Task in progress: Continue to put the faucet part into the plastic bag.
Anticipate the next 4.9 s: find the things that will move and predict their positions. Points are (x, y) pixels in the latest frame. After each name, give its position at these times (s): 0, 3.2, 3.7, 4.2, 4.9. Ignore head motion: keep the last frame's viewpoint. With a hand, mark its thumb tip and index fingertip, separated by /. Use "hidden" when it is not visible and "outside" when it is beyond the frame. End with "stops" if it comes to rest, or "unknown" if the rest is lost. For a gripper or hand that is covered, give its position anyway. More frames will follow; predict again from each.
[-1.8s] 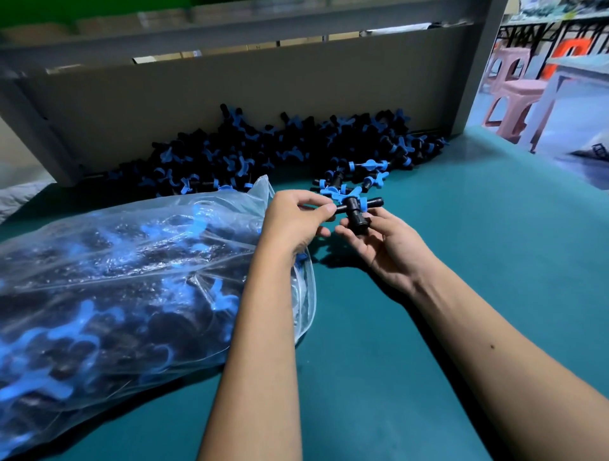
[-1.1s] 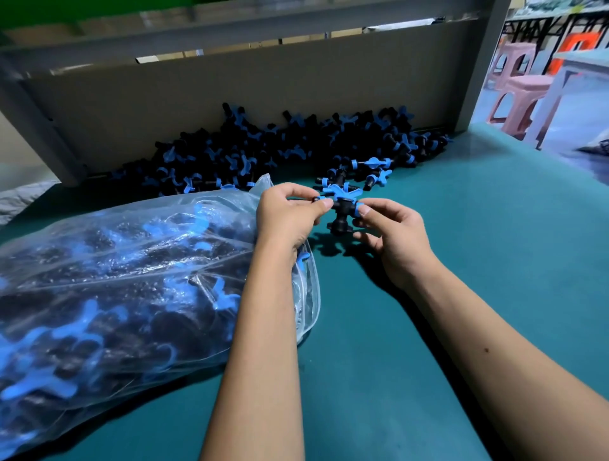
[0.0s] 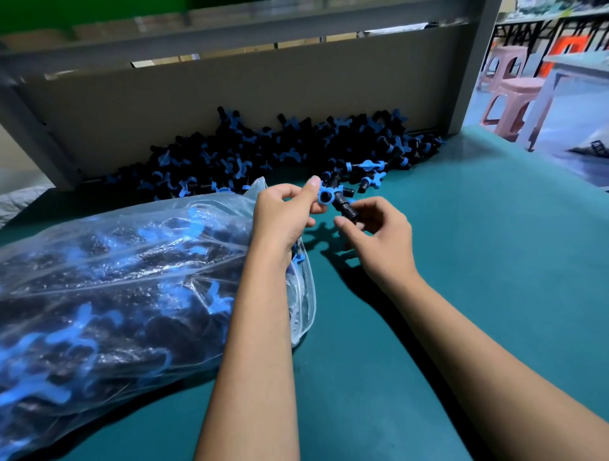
black faucet valve with blue handle: hidden hidden hidden (328, 189) (350, 222)
left hand: (315, 179)/(315, 201) (354, 116)/(353, 143) (339, 136)/(338, 160) (316, 197)/(316, 209) (331, 220)/(319, 205)

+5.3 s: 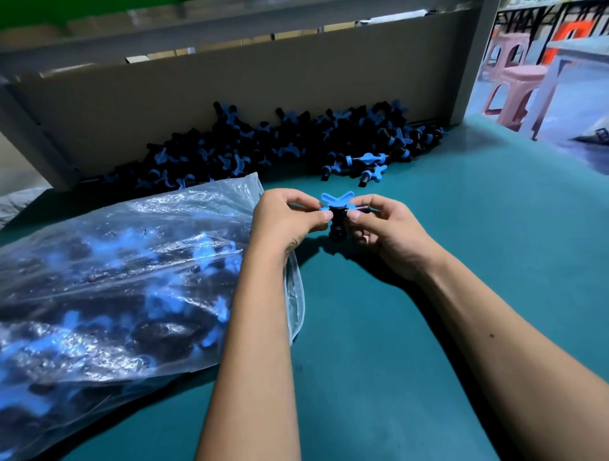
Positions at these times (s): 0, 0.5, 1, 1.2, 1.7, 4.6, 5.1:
black faucet valve with blue handle: (338, 213) (343, 203) (344, 203) (342, 200) (345, 189) hidden hidden
black faucet valve with blue handle: (372, 175) (372, 175) (372, 175) (372, 175) (372, 175) hidden (354, 188)
black faucet valve with blue handle: (366, 160) (366, 160) (366, 160) (366, 160) (366, 160) (361, 159) (347, 171)
left hand: (328, 222)/(318, 213) (321, 210)/(314, 202) (327, 211)/(319, 206) (323, 200)/(316, 200) (313, 166)/(314, 188) (329, 208)/(332, 215) (313, 216)/(322, 220)
right hand: (349, 210)/(349, 210) (367, 188)/(371, 208) (354, 196)/(353, 208) (365, 191)/(366, 201) (345, 206)/(347, 200) (342, 195)/(358, 165) (359, 193)/(359, 179)

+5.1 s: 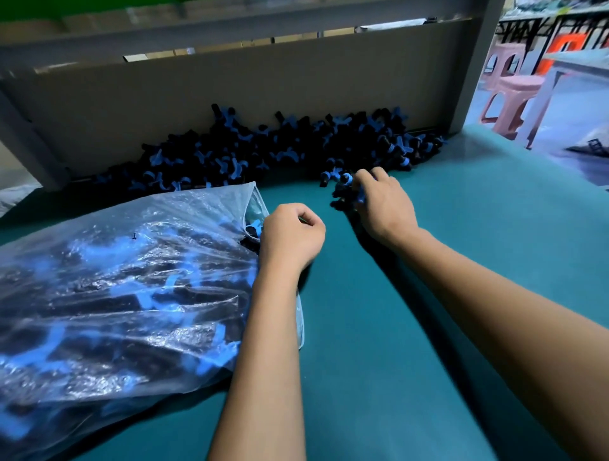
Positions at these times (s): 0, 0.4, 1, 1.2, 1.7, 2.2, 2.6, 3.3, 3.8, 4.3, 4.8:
black faucet valve with blue handle: (354, 196) (353, 224) (343, 225) (348, 219) (343, 221) (345, 211) (349, 193) hidden hidden hidden hidden
black faucet valve with blue handle: (348, 181) (346, 209) (346, 209) (346, 209) (346, 209) (346, 209) (346, 209) (346, 209) (344, 214) (343, 217) (345, 233)
left hand: (311, 224)/(321, 229) (326, 200)/(325, 202) (348, 229)/(326, 218) (346, 223)/(330, 219) (346, 229)/(331, 221) (333, 206)/(322, 213) (329, 180)/(326, 206) (365, 129)/(351, 162) (370, 129)/(354, 163) (337, 175)/(334, 200) (310, 237)/(310, 211)
right hand: (359, 201)/(359, 187) (365, 216)/(351, 213) (350, 231)/(350, 219) (356, 219)/(357, 214) (352, 226)/(353, 217) (369, 206)/(375, 212) (352, 214)/(351, 217) (282, 267)/(278, 260) unknown

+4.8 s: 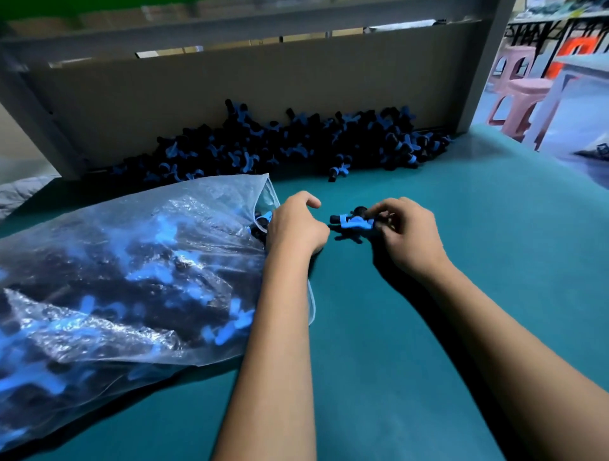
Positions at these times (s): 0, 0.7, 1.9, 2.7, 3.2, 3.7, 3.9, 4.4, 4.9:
black faucet valve with blue handle: (354, 223) (356, 214) (360, 198) (343, 198) hidden hidden hidden hidden hidden
black faucet valve with blue handle: (338, 172) (338, 172) (338, 172) (338, 172) (338, 172) (338, 172) (338, 172) (332, 183) (336, 205)
left hand: (320, 228)/(320, 202) (349, 224)/(339, 215) (345, 198)/(338, 208) (320, 119)/(333, 152) (377, 102)/(372, 141) (324, 113)/(336, 142) (314, 171)/(325, 195) (314, 183)/(321, 202) (317, 192)/(318, 208)
right hand: (381, 226)/(368, 219) (365, 216)/(364, 208) (351, 221)/(366, 211) (356, 207)/(350, 212) unknown

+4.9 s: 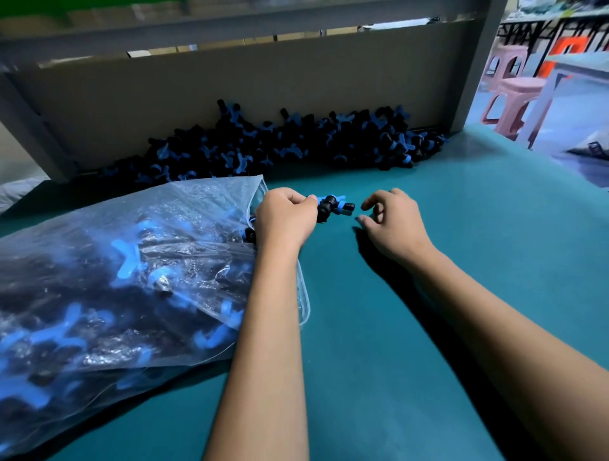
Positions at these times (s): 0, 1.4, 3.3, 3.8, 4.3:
black faucet valve with blue handle: (330, 206) (348, 215) hidden hidden hidden
left hand: (311, 193)/(312, 209) (338, 220)/(332, 212) (363, 98)/(363, 138) (347, 96)/(352, 133) (354, 153)/(353, 182)

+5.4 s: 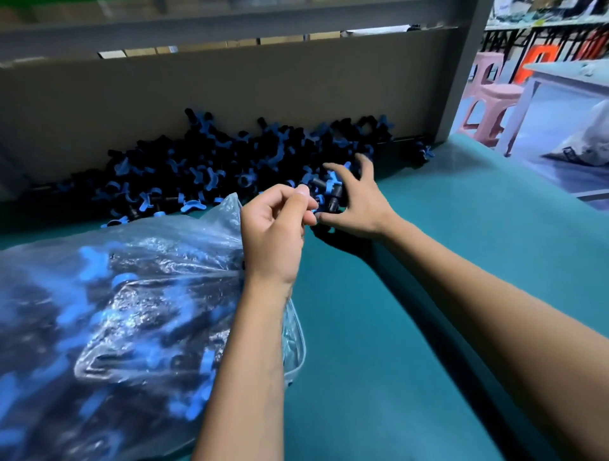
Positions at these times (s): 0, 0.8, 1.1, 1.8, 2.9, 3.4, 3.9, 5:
black faucet valve with blue handle: (331, 193) (329, 240) (335, 228) (331, 223) hidden hidden hidden hidden
black faucet valve with blue handle: hidden hidden hidden hidden (335, 246) (335, 246) (317, 244) (335, 271)
left hand: (302, 191)/(313, 209) (327, 244)/(316, 236) (319, 237)/(310, 228) (316, 218)/(308, 225) (352, 131)/(342, 173) (325, 129)/(328, 169) (312, 155)/(317, 188) (323, 237)/(312, 233)
right hand: (318, 219)/(326, 170) (342, 244)/(342, 234) (365, 221)/(368, 212) (353, 222)/(364, 222) (268, 265)/(267, 267) unknown

